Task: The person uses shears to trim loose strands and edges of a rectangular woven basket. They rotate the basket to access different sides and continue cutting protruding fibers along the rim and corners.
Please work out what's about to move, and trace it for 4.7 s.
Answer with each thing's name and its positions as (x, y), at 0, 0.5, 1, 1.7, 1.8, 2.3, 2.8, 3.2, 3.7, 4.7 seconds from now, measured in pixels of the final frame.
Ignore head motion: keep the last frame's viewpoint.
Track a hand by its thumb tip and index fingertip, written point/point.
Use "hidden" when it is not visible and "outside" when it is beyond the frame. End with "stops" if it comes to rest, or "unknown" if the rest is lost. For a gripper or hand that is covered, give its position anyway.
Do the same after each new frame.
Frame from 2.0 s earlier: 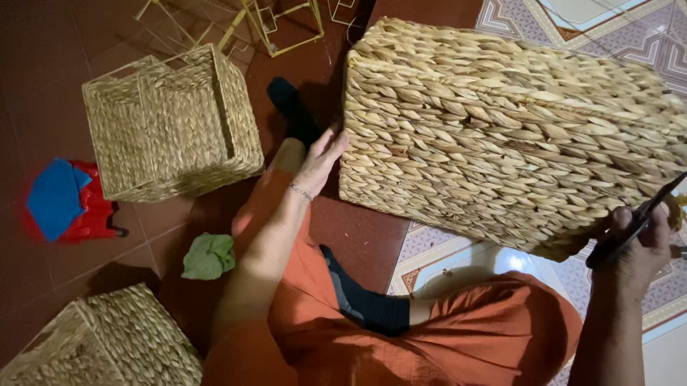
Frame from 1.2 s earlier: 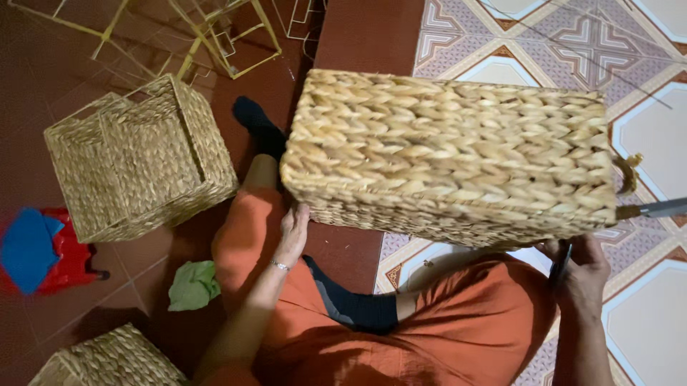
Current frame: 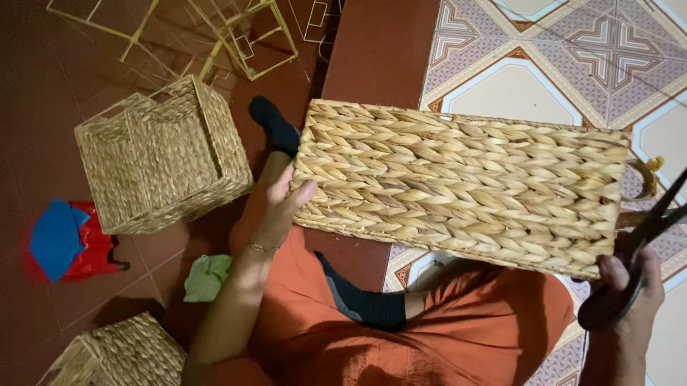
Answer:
large rectangular woven basket: (459, 187) (458, 195) (455, 172) (456, 176) (459, 179) (465, 186) (458, 193) (465, 198) (443, 167) (442, 174)
large black shears: (642, 236) (649, 250) (665, 226) (644, 225) (649, 228) (641, 247) (639, 261) (672, 252) (649, 223) (552, 279)
left hand: (310, 183)/(312, 157) (309, 199)/(307, 162) (314, 195)/(311, 160) (302, 187)/(310, 172) (304, 191)/(312, 178) (308, 212)/(306, 206) (305, 236)/(303, 222) (297, 206)/(298, 178) (303, 209)/(311, 165) (304, 222)/(305, 202)
right hand: (605, 260)/(615, 246) (593, 277)/(614, 246) (598, 254)/(616, 237) (589, 250)/(609, 237) (593, 249)/(612, 239) (592, 265)/(612, 257) (606, 275)/(610, 274) (665, 272)/(638, 268) (635, 251)/(612, 228) (536, 298)/(561, 264)

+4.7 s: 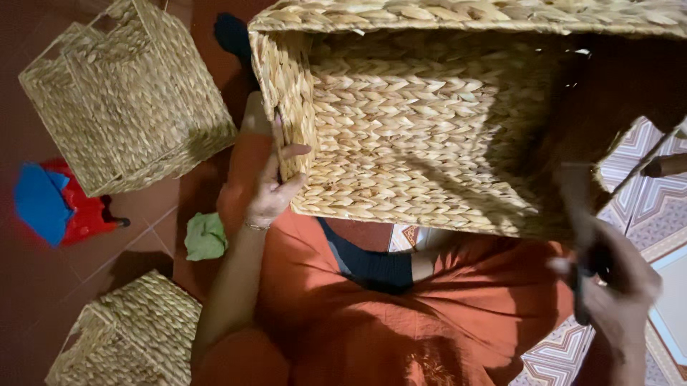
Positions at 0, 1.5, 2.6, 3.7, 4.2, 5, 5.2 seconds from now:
large black shears: (581, 236) (468, 205) (439, 199) (462, 190) (476, 191) (449, 189) (450, 187)
left hand: (305, 177)/(305, 154) (383, 168)/(382, 170) (391, 166)/(388, 170) (395, 146)/(390, 155) (387, 151)/(390, 137) (367, 127)/(366, 129) (369, 126)/(367, 128)
right hand: (559, 256)/(594, 220) (481, 228)/(479, 188) (449, 219)/(489, 218) (485, 214)/(492, 198) (471, 207)/(482, 184) (466, 209)/(460, 183) (462, 204)/(450, 174)

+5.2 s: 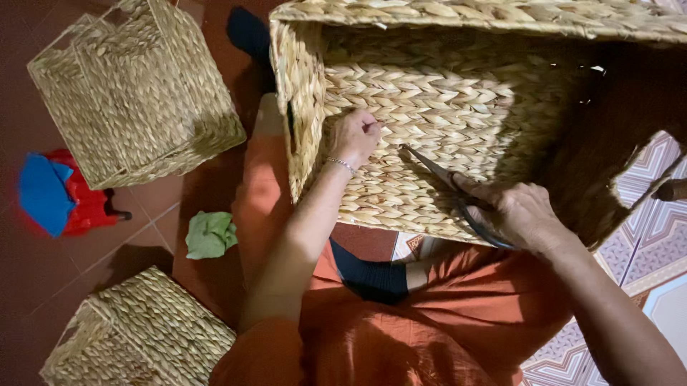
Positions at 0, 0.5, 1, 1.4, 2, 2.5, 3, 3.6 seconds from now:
large black shears: (457, 191) (453, 191) (451, 188) (449, 186) (459, 189) (465, 178) stops
left hand: (375, 126)/(373, 128) (375, 125)/(373, 125) (371, 121)/(372, 119) (372, 120)/(373, 118) (375, 127)/(379, 110) (373, 123)/(374, 126) (376, 128)/(383, 106) (310, 103)/(284, 71)
right hand: (470, 209)/(458, 177) (471, 212)/(452, 179) (463, 203)/(488, 208) (459, 197)/(483, 202) (472, 210)/(463, 175) (479, 204)/(475, 169) (474, 212)/(470, 176) (476, 206)/(470, 171)

